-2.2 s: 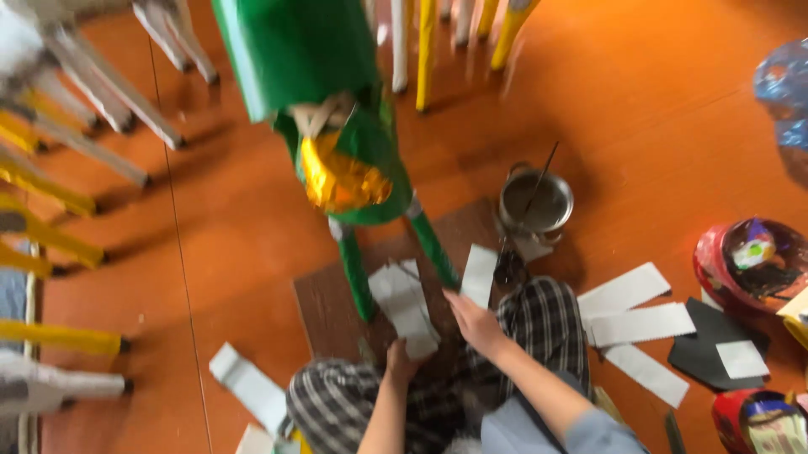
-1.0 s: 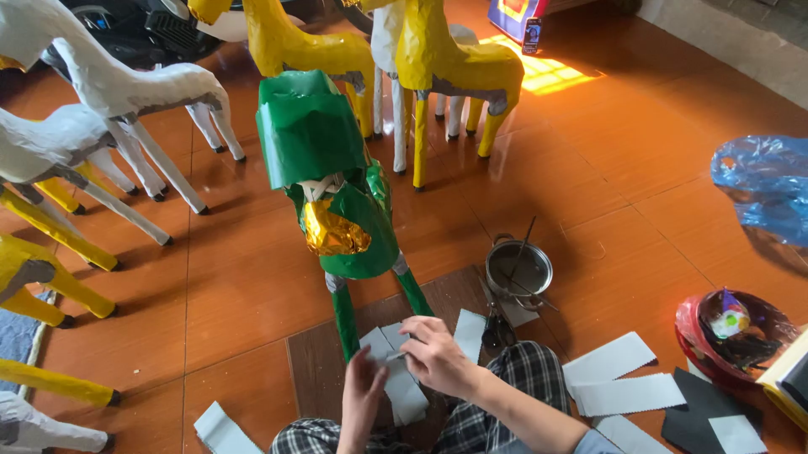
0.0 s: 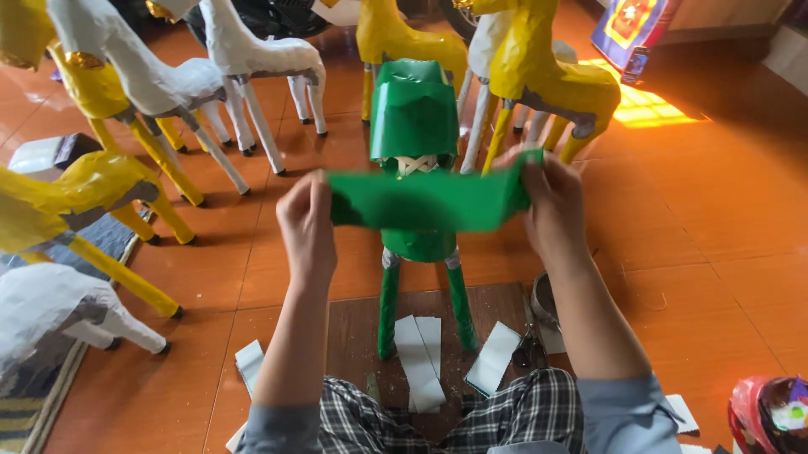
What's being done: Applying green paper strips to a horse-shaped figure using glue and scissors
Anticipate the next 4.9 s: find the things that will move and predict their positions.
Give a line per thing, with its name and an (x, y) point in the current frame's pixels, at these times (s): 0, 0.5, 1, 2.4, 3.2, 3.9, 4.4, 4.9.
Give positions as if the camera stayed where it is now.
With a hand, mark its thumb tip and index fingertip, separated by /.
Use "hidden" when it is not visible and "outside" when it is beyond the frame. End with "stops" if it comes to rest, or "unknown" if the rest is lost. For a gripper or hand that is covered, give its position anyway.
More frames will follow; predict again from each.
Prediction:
green paper strip with white back: (429, 202) (417, 158) (416, 160) (412, 167) stops
left hand: (327, 175)/(340, 199) (330, 133)/(343, 158) (344, 130)/(357, 151) (374, 141)/(371, 142) (378, 170)/(374, 138) (382, 180)/(372, 151) (360, 237)/(347, 213) (408, 386)/(407, 375)
right hand: (520, 157)/(513, 175) (486, 137)/(475, 153) (470, 132)/(458, 118) (454, 142)/(458, 123) (438, 172)/(450, 138) (434, 182)/(447, 146) (459, 247)/(480, 221) (427, 411)/(424, 398)

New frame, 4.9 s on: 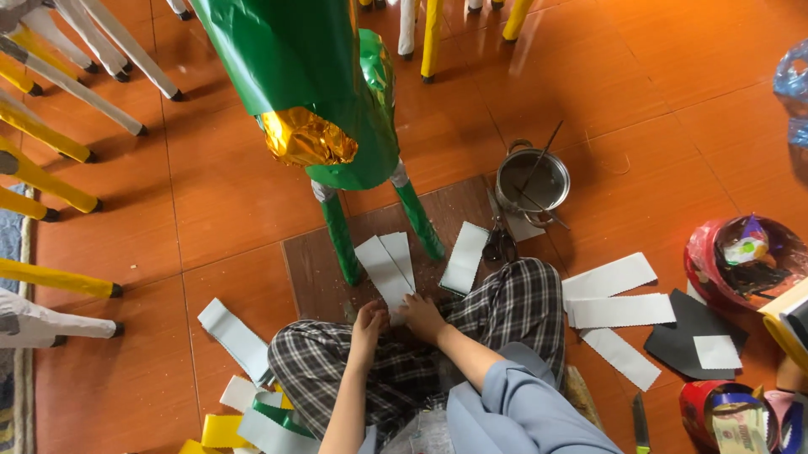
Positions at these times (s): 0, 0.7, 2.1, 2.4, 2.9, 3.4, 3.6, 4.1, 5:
green paper strip with white back: (463, 257) (463, 257) (455, 255) (459, 257) (425, 289) (399, 312) (400, 309) (388, 290) (364, 281)
bunch of white-backed paper strips: (389, 274) (385, 273) (388, 267) (390, 279) (386, 256) stops
thin glue applicator stick: (540, 208) (540, 208) (540, 208) (540, 208) (540, 208) (528, 203) (522, 211) (490, 214) (383, 272)
left hand: (379, 312)/(377, 301) (379, 297)/(387, 304) (386, 285)/(370, 258) (391, 303)/(372, 287) (420, 288)/(426, 286) (388, 310)/(379, 308) (394, 314)/(379, 304) (381, 295)/(380, 282) (374, 288)/(371, 290)
right hand: (405, 323)/(400, 313) (400, 322)/(393, 317) (446, 285)/(456, 273) (456, 274)/(459, 276) (426, 326)/(420, 307) (541, 220)/(534, 204) (534, 225)/(531, 219) (490, 227)/(478, 227) (410, 288)/(403, 280)

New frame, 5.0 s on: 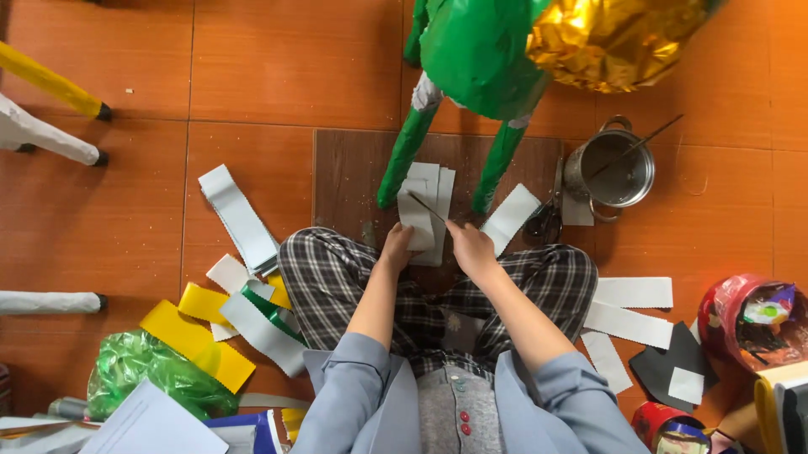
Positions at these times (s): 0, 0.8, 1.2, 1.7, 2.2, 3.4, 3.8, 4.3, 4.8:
green paper strip with white back: (415, 214) (417, 214) (426, 220) (426, 225) (425, 224) (435, 219) (453, 203) (504, 220) (482, 285)
thin glue applicator stick: (428, 208) (450, 267) (457, 254) (432, 213) (444, 211) (481, 250) (578, 224) hidden hidden
left hand: (414, 222)/(404, 220) (410, 221)/(406, 219) (419, 226)/(412, 224) (423, 233)/(414, 231) (428, 239)/(415, 229) (437, 220)/(420, 206) (440, 203)/(430, 190) (477, 211)/(494, 216) (464, 275)/(459, 252)
right hand: (453, 236)/(446, 225) (471, 300)/(462, 292) (482, 295)/(473, 270) (456, 250)/(444, 228) (473, 250)/(465, 229) (491, 272)/(487, 257) (600, 259)/(597, 247) (524, 240)/(520, 241) (541, 286)/(538, 290)

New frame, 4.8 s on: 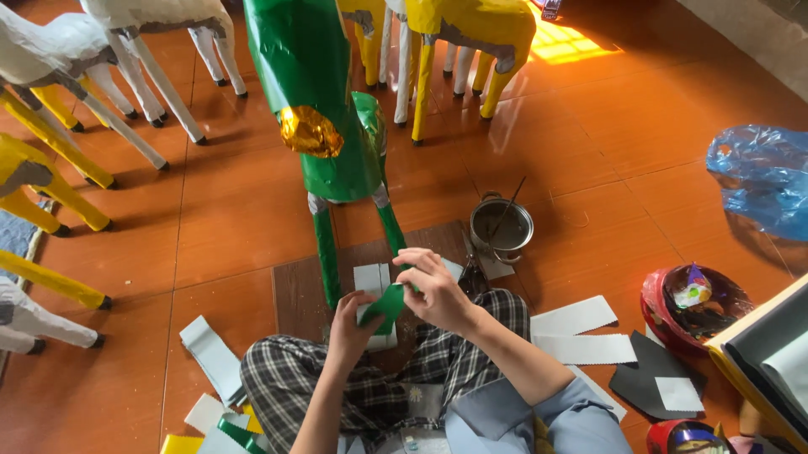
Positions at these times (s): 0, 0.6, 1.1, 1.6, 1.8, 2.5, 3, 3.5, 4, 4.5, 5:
green paper strip with white back: (384, 308) (370, 296) (313, 137) (314, 95) (314, 99) (310, 103) (312, 107) (313, 107) (303, 102) stops
left hand: (383, 316)/(374, 300) (335, 315)/(334, 304) (221, 132)/(249, 161) (242, 70)/(264, 94) (248, 74)/(271, 94) (268, 76)/(273, 65) (274, 88)/(276, 70) (284, 93)/(277, 68) (256, 98)/(257, 63) (256, 100)/(255, 72) (268, 117)/(269, 85)
right hand: (405, 281)/(401, 284) (420, 275)/(412, 275) (392, 110)/(401, 148) (374, 84)/(358, 98) (367, 84)/(352, 101) (352, 81)/(333, 88) (359, 91)/(330, 90) (356, 92)/(330, 89) (353, 95)/(353, 52) (359, 104)/(367, 69) (347, 108)/(358, 67)

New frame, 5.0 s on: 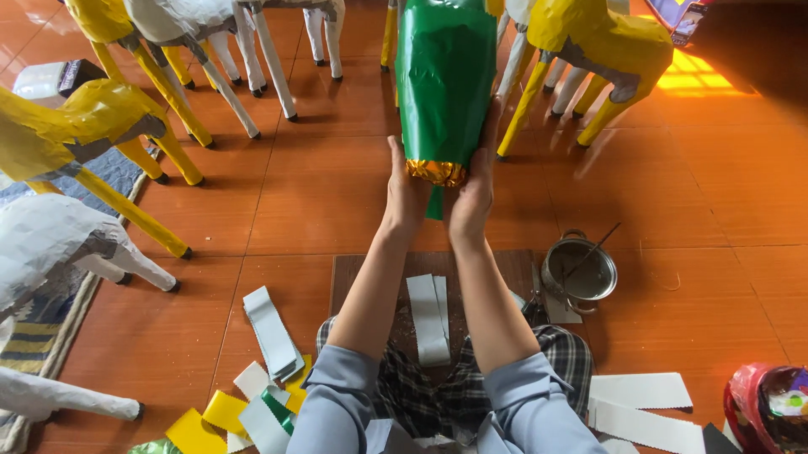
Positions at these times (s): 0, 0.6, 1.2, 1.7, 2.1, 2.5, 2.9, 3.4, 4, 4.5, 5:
left hand: (395, 141)/(399, 105) (456, 188)/(452, 163) (457, 180)/(459, 177) (457, 178)/(461, 182) (433, 219)/(426, 184) (432, 178)/(404, 132) (427, 177)/(396, 117) (429, 170)/(404, 115) (428, 171)/(406, 115) (425, 172)/(404, 115) (422, 175)/(396, 118)
right hand: (477, 145)/(498, 103) (480, 146)/(487, 149) (485, 149)/(485, 146) (486, 150)/(484, 146) (485, 200)/(473, 196) (436, 221)/(443, 176) (439, 201)/(439, 178) (444, 190)/(444, 175) (448, 175)/(454, 198) (452, 216)/(439, 180) (451, 182)/(494, 131)

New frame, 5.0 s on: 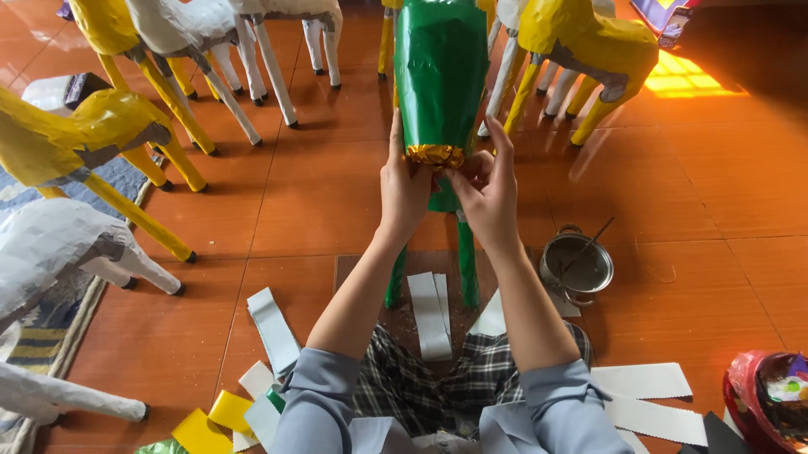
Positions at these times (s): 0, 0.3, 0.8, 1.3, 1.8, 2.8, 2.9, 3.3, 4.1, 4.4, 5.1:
green paper strip with white back: (436, 124) (437, 124) (438, 124) (437, 126) (438, 128) (435, 129) (433, 129) (426, 130) (421, 135) (421, 137) (414, 145)
left hand: (422, 166)/(396, 111) (424, 164)/(399, 111) (430, 167)/(399, 111) (423, 175)/(398, 125) (388, 115)/(390, 79) (397, 107)/(405, 79) (396, 110)/(406, 82) (393, 115)/(407, 91) (394, 117)/(418, 96) (387, 122)/(413, 101) (462, 242)/(436, 230)
right hand: (450, 169)/(489, 118) (449, 158)/(500, 98) (467, 155)/(468, 111) (519, 136)/(512, 107) (479, 96)/(496, 72) (473, 133)/(501, 85) (463, 129)/(496, 86) (454, 136)/(491, 93) (454, 147)/(492, 102) (458, 148)/(499, 102) (562, 300)/(540, 290)

